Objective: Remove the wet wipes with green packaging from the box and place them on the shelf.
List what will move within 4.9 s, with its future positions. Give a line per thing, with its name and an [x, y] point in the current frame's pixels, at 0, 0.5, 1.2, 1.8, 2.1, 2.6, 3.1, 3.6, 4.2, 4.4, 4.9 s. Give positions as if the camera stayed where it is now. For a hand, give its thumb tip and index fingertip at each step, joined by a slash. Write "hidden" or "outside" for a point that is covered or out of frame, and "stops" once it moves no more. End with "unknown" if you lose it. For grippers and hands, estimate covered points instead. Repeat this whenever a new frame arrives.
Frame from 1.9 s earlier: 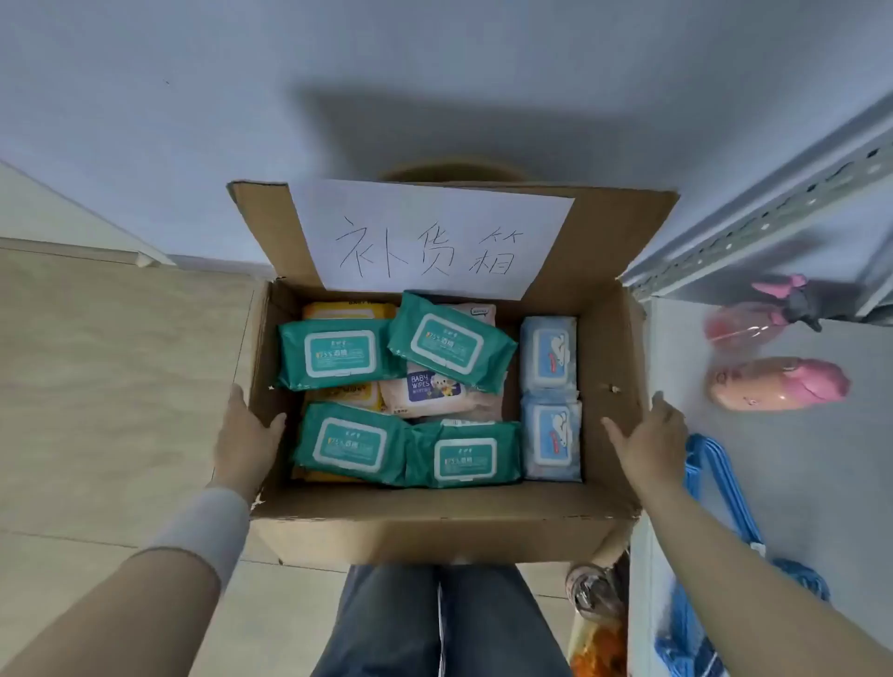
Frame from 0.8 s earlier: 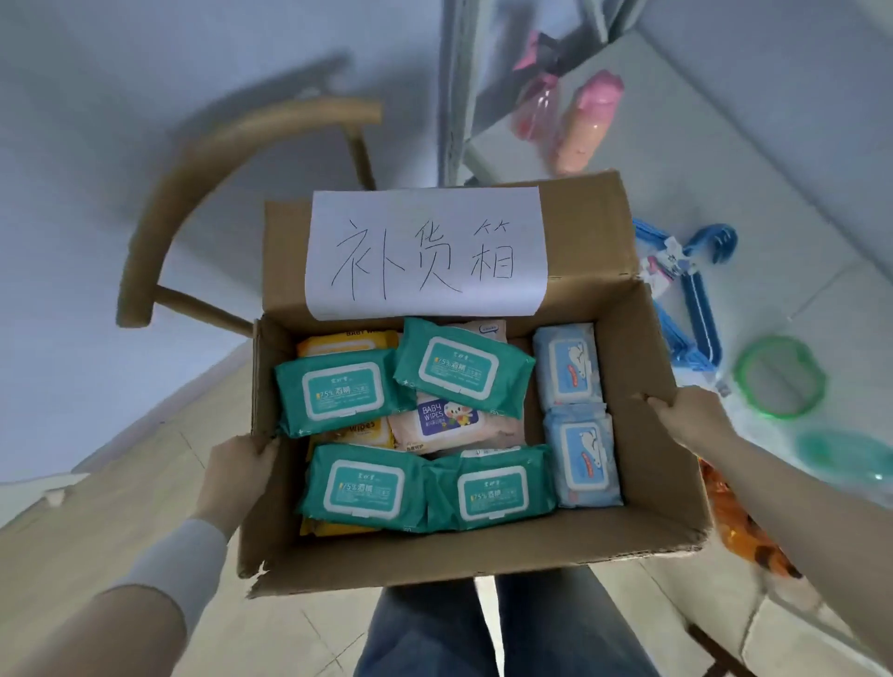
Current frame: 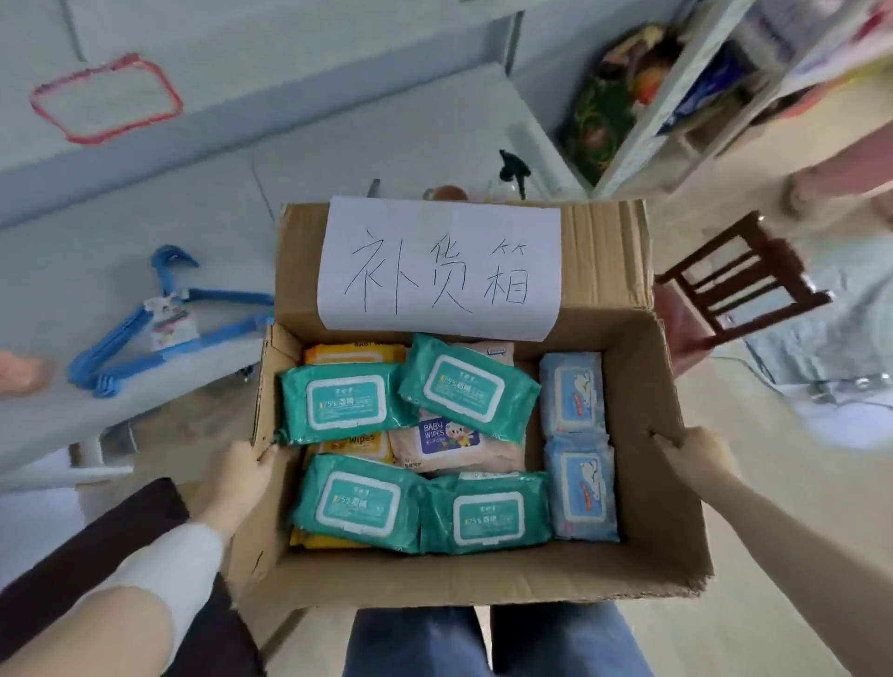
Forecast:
cardboard box with paper sign: [467, 436] [655, 383] [695, 327] [674, 324] [678, 321] [684, 329] stops
green wet wipes pack: [346, 402] [346, 402] [346, 402] [346, 402] [346, 402] [346, 402] [631, 264] [643, 268] [722, 74] outside outside
green wet wipes pack: [467, 388] [467, 388] [467, 388] [467, 388] [467, 388] [467, 388] [663, 334] [699, 342] [874, 211] [881, 52] outside
left hand: [272, 445]/[259, 470] [511, 285]/[494, 294] [625, 221]/[607, 222] [614, 228]/[598, 229] [617, 229]/[602, 230] [648, 231]/[652, 206] [646, 250]/[654, 234] [651, 258]/[647, 241] [766, 49]/outside outside outside
right hand: [659, 437]/[667, 463] [826, 481]/[833, 504] [793, 434]/[789, 449] [753, 416]/[747, 436] [750, 417]/[747, 427] [757, 378]/[791, 400] [708, 313]/[704, 350] [729, 326]/[728, 340] [868, 248]/[853, 237] [875, 111]/[845, 103] outside

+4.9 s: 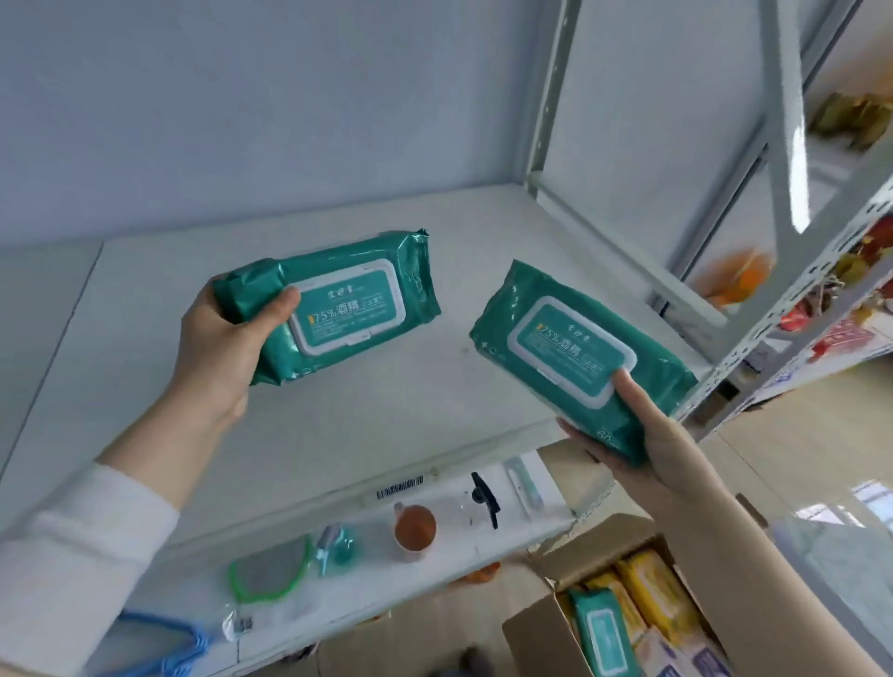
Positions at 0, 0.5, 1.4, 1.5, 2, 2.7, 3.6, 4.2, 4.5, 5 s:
green wet wipes pack: [335, 306] [355, 213] [354, 187] [355, 188] [362, 181] stops
green wet wipes pack: [576, 355] [496, 202] [464, 175] [464, 174] [462, 160] stops
green wet wipes pack: [604, 635] [604, 635] [604, 635] [604, 635] [604, 635] [604, 635] [599, 644] [612, 659] [650, 631] [772, 568]
left hand: [295, 286]/[270, 271] [331, 191]/[318, 175] [335, 175]/[312, 150] [335, 175]/[297, 148] [400, 235]/[399, 200] [787, 566]/[756, 514] [611, 639]/[601, 575] [621, 655]/[608, 628] [650, 620]/[629, 586] [709, 518]/[686, 495]
right hand: [610, 377]/[590, 364] [516, 193]/[510, 192] [482, 169]/[505, 149] [482, 170]/[516, 145] [501, 242]/[513, 201] [871, 605]/[865, 561] outside outside outside outside

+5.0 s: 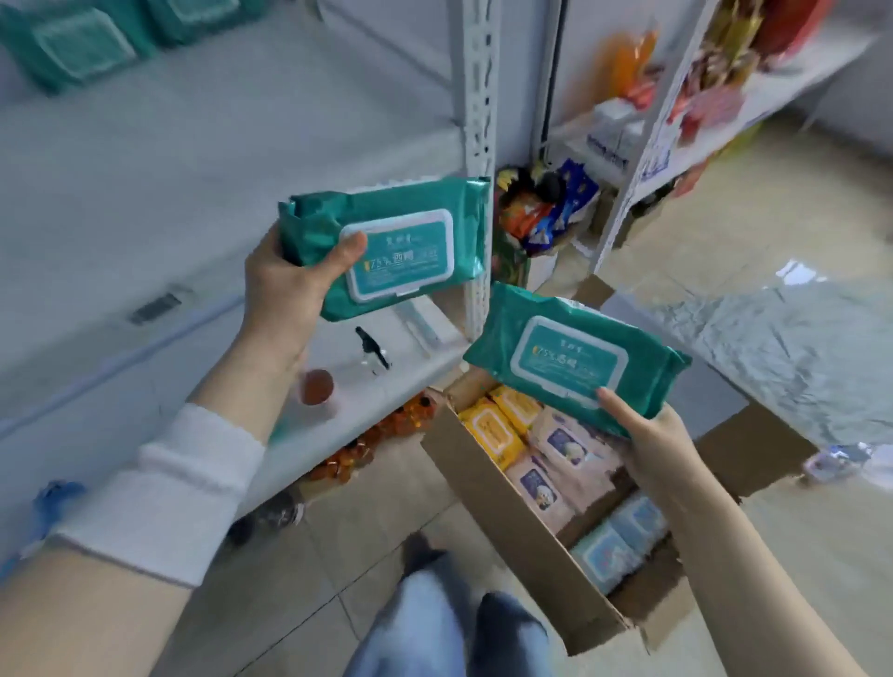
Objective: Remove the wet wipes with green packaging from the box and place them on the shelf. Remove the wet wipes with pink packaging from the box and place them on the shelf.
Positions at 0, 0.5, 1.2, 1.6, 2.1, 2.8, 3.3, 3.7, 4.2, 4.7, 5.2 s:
green wet wipes pack: [391, 247] outside [68, 59] [101, 56] [99, 58] [86, 52] stops
green wet wipes pack: [575, 357] [162, 105] outside [230, 7] [234, 9] stops
pink baby wipes pack: [568, 447] [568, 447] [568, 447] [568, 447] [568, 447] [568, 447] [568, 447] [568, 447] [567, 448] [574, 467] [530, 424]
left hand: [362, 232]/[338, 218] outside [35, 61]/[8, 46] [75, 70]/[38, 41] [67, 61]/outside [176, 120]/[178, 98] [534, 326]/[517, 298] [550, 431]/[536, 410] [572, 443]/[547, 402] [575, 435]/[568, 427] [528, 405]/[522, 401]
right hand: [608, 397]/[593, 374] [238, 154]/[299, 155] outside/[269, 14] [249, 8]/outside [253, 11]/outside [299, 125]/[324, 79] [620, 371]/[642, 341] [614, 508]/[635, 504] [578, 502]/[604, 513] [578, 507]/[584, 497] [566, 467]/[582, 487]

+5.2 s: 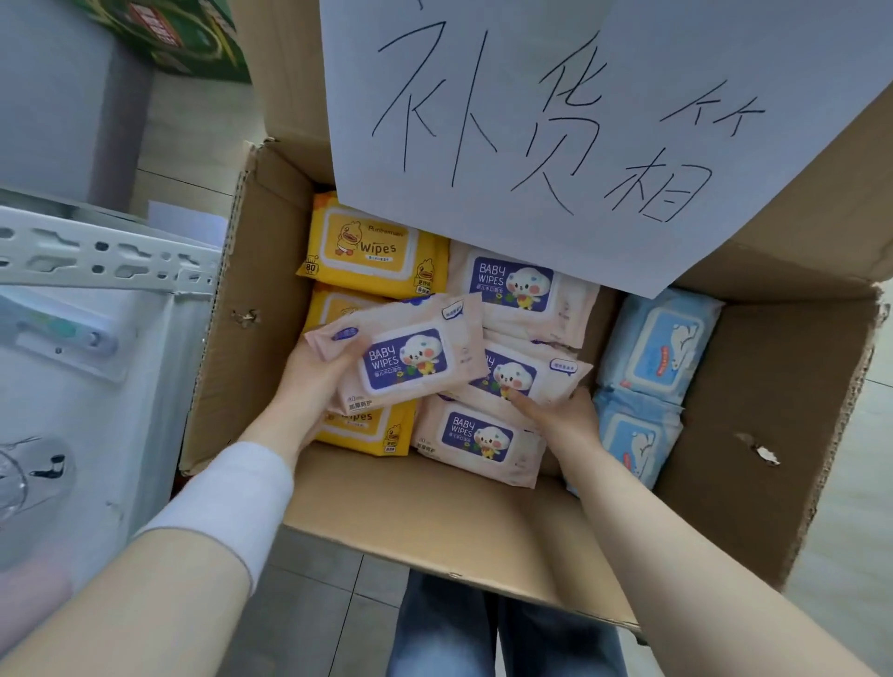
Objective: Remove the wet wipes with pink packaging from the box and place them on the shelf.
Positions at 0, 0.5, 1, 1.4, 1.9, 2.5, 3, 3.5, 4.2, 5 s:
pink baby wipes pack: [402, 356] [345, 411] hidden hidden hidden hidden hidden hidden hidden hidden
pink baby wipes pack: [511, 374] [528, 430] hidden hidden hidden hidden hidden hidden hidden hidden
left hand: [371, 338]/[362, 325] [309, 410]/[273, 395] unknown
right hand: [502, 389]/[542, 380] [536, 448]/[552, 431] unknown

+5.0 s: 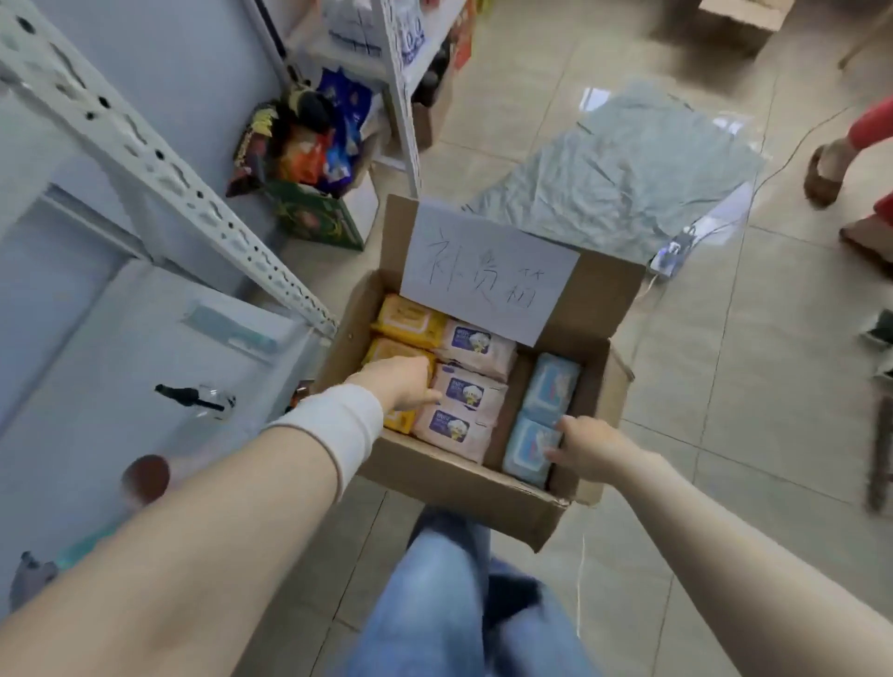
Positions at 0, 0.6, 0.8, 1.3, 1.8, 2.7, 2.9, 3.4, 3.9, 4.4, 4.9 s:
pink baby wipes pack: [473, 343] [472, 341] [473, 341] [479, 343] [486, 360] [406, 362] [281, 430] hidden hidden outside outside
pink baby wipes pack: [452, 429] [451, 428] [449, 427] [470, 424] [495, 427] [504, 418] [460, 437] outside hidden outside outside
left hand: [442, 393]/[421, 375] [459, 346]/[460, 354] [457, 339]/[457, 350] [464, 342]/[464, 347] [464, 350]/[461, 352] [382, 356]/[382, 352] [249, 404]/[249, 396] unknown
right hand: [542, 447]/[559, 427] [466, 441]/[479, 442] [462, 433]/[482, 436] [478, 426]/[487, 423] [503, 431]/[509, 428] [522, 429]/[525, 418] [484, 441]/[484, 423] outside unknown

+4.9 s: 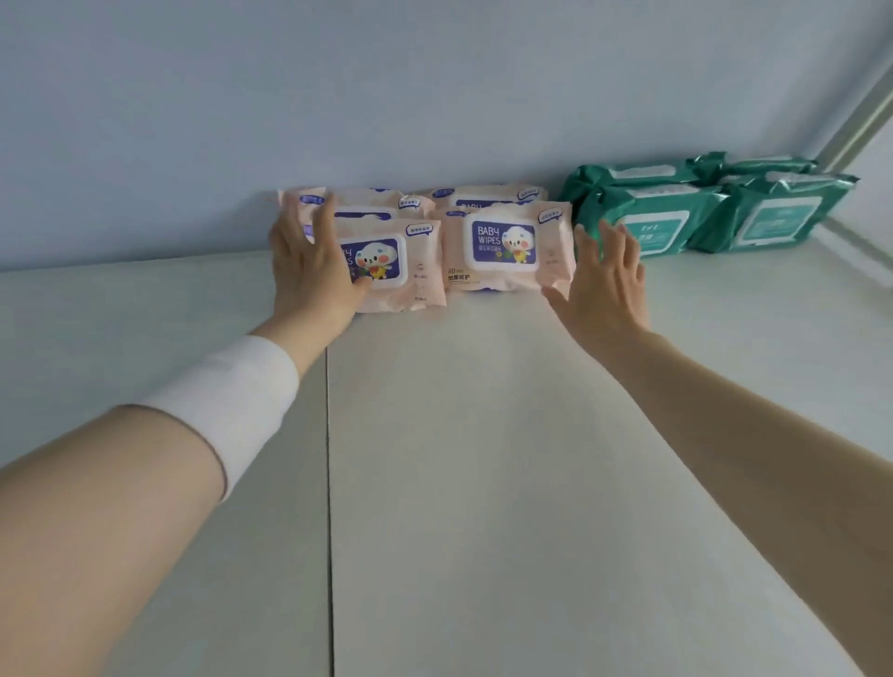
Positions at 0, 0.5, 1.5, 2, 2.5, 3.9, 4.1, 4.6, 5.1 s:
pink baby wipes pack: [368, 262] [356, 245] stops
pink baby wipes pack: outside outside outside outside outside outside [416, 541] [373, 304] [377, 291]
pink baby wipes pack: outside outside outside outside outside outside [844, 650] [542, 288] [528, 276]
left hand: [371, 273]/[326, 196] outside outside outside outside outside [326, 530]/[302, 489] [332, 290]/[326, 280] [352, 273]/[318, 207]
right hand: [546, 282]/[584, 221] outside outside outside outside unknown

